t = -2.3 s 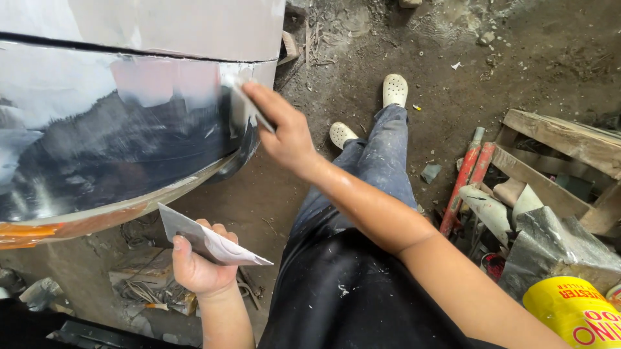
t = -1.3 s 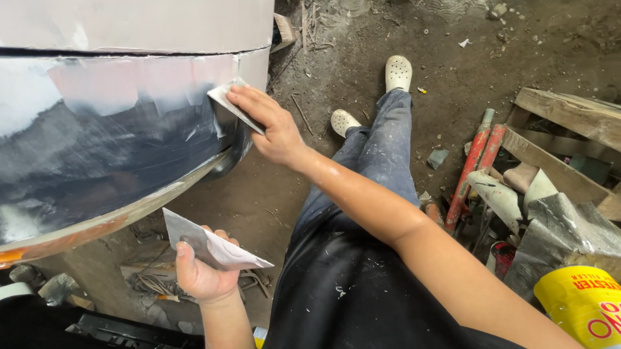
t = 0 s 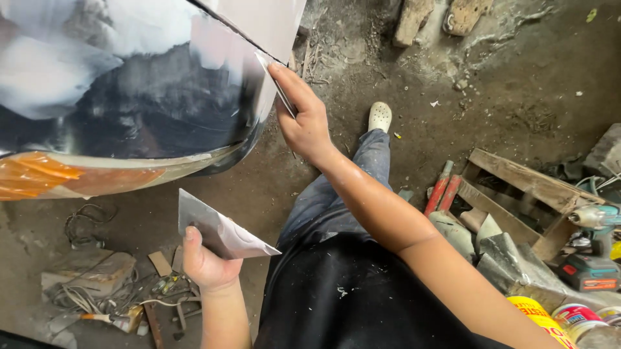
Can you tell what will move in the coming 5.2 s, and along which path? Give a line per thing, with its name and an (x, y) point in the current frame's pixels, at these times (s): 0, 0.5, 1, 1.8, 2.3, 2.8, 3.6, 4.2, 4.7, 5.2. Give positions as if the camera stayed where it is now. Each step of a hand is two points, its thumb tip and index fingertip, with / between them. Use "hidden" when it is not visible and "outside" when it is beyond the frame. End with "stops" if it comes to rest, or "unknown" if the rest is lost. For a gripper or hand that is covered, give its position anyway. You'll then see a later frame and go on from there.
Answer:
large metal plate with pink filler: (217, 233) (217, 224) (218, 219) (209, 226) (189, 192) (161, 183) (107, 223) (103, 231) (122, 228) (127, 232)
small metal filler spreader: (276, 85) (276, 93) (258, 118) (249, 87) (256, 207) (256, 182) (195, 21) (181, 97) (151, 23) (247, 62)
left hand: (188, 232)/(204, 210) (188, 225)/(202, 200) (187, 221)/(200, 198) (179, 233)/(191, 208) (159, 214)/(160, 184) (149, 215)/(161, 181) (67, 262)/(63, 210) (54, 268)/(60, 210) (77, 255)/(86, 208) (88, 256)/(89, 217)
right hand: (283, 103)/(271, 68) (280, 110)/(266, 72) (270, 130)/(251, 94) (263, 117)/(223, 51) (271, 208)/(212, 186) (282, 212)/(229, 230) (237, 75)/outside (231, 126)/(142, 61) (224, 65)/(130, 82) (250, 82)/(215, 100)

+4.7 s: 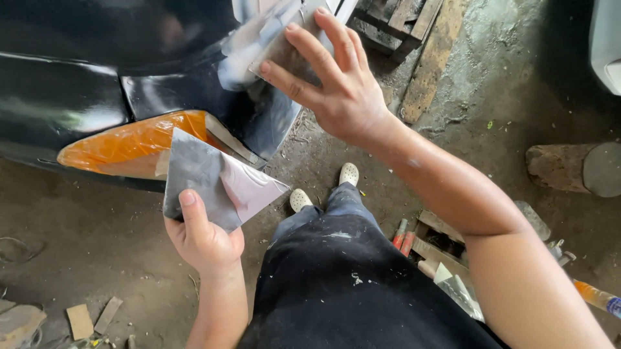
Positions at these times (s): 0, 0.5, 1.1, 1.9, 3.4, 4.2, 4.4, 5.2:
large metal plate with pink filler: (215, 182) (208, 192) (272, 180) (243, 185) (244, 186) (241, 186) (240, 192) (335, 163)
small metal filler spreader: (289, 50) (301, 94) (325, 168) (290, 61) (293, 59) (300, 108) (299, 117) (389, 158)
left hand: (184, 194)/(186, 165) (179, 203)/(178, 176) (253, 184)/(256, 167) (219, 192)/(214, 166) (221, 191)/(214, 166) (219, 189)/(215, 166) (219, 194)/(210, 169) (323, 167)/(327, 151)
right hand: (312, 85)/(271, 78) (292, 111)/(281, 112) (342, 202)/(324, 168) (311, 100)/(281, 79) (310, 105)/(279, 85) (294, 132)/(291, 120) (292, 139)/(289, 129) (381, 189)/(371, 160)

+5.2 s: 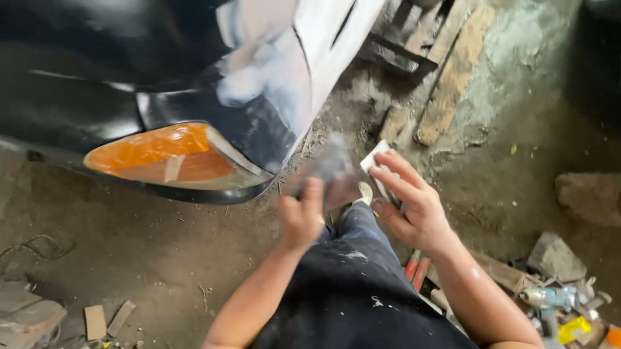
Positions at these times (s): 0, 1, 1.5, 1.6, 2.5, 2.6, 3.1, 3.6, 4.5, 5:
large metal plate with pink filler: (327, 176) (363, 129) (405, 113) (422, 113) (482, 98) (487, 101) (520, 23) outside outside outside
small metal filler spreader: (380, 173) (432, 133) (461, 122) (481, 114) (545, 116) (561, 99) outside outside outside outside
left hand: (315, 179)/(321, 164) (342, 133)/(343, 123) (392, 114)/(387, 103) (402, 110)/(399, 99) (477, 97)/(477, 93) (481, 91)/(485, 88) (501, 6)/(514, 1) outside outside outside
right hand: (373, 204)/(362, 174) (428, 175)/(416, 153) (465, 160)/(453, 131) (486, 153)/(479, 122) (542, 154)/(547, 133) (558, 144)/(566, 114) outside outside outside outside

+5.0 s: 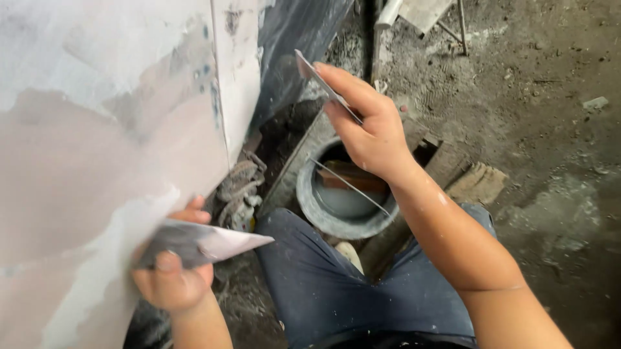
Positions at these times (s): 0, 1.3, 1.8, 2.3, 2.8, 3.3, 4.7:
large metal plate with pink filler: (194, 244) (233, 267) (235, 275) (283, 237) (293, 165) (263, 187) (245, 244)
small metal filler spreader: (326, 85) (265, 15) (313, 39) (288, 21) (357, 157) (326, 176) (272, 87)
left hand: (165, 260)/(189, 224) (204, 273)/(235, 256) (207, 289)/(234, 264) (257, 246)/(273, 222) (267, 177)/(276, 159) (258, 212)/(259, 187) (228, 263)/(216, 233)
right hand: (330, 107)/(320, 67) (292, 56)/(258, 49) (325, 79)/(302, 62) (301, 61)/(271, 57) (384, 191)/(356, 163) (330, 210)/(313, 192) (283, 109)/(273, 81)

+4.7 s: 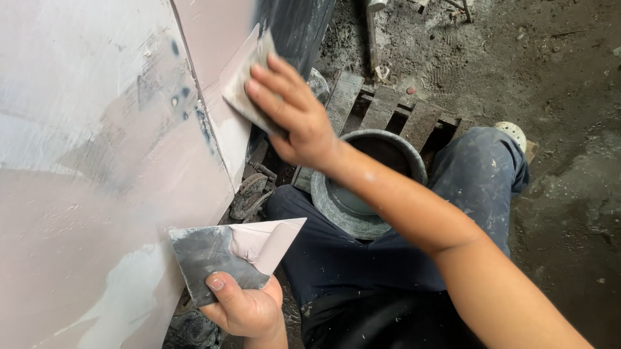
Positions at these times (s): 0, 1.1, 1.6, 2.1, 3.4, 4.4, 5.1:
large metal plate with pink filler: (233, 254) (239, 257) (239, 264) (239, 263) (276, 213) (305, 180) (252, 238)
small metal filler spreader: (252, 87) (248, 101) (258, 9) (233, 92) (322, 212) (358, 188) (305, 52)
left hand: (214, 276)/(204, 244) (220, 278)/(215, 247) (219, 285)/(217, 254) (218, 283)/(213, 250) (256, 228)/(262, 205) (277, 183)/(291, 157) (220, 255)/(228, 218)
right hand: (268, 109)/(250, 82) (267, 126)/(247, 89) (274, 25)/outside (244, 120)/(225, 85) (355, 219)/(328, 204) (378, 240)/(353, 208) outside

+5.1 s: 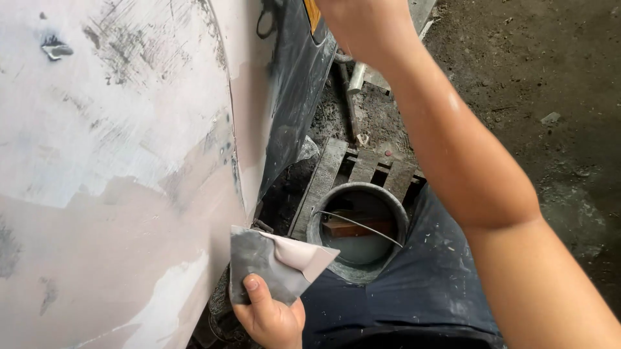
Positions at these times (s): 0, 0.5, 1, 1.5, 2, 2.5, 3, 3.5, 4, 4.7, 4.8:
large metal plate with pink filler: (275, 264) (291, 266) (296, 271) (299, 271) (300, 270) (303, 268) (302, 272) (301, 277) (295, 277) stops
small metal filler spreader: (322, 116) (291, 40) (338, 14) (295, 82) (293, 88) (290, 94) (288, 100) (286, 179) (280, 151) (270, 102) (271, 115)
left hand: (248, 277)/(252, 248) (266, 276)/(272, 254) (269, 280)/(276, 257) (274, 283)/(279, 259) (276, 280)/(281, 255) (280, 277)/(286, 256) (281, 281)/(284, 262) (279, 287)/(280, 265) (273, 287)/(280, 266) (272, 292)/(276, 272) (272, 293)/(279, 271)
right hand: outside/(323, 2) (300, 39)/(280, 15) (331, 17)/outside (304, 96)/(291, 76) unknown

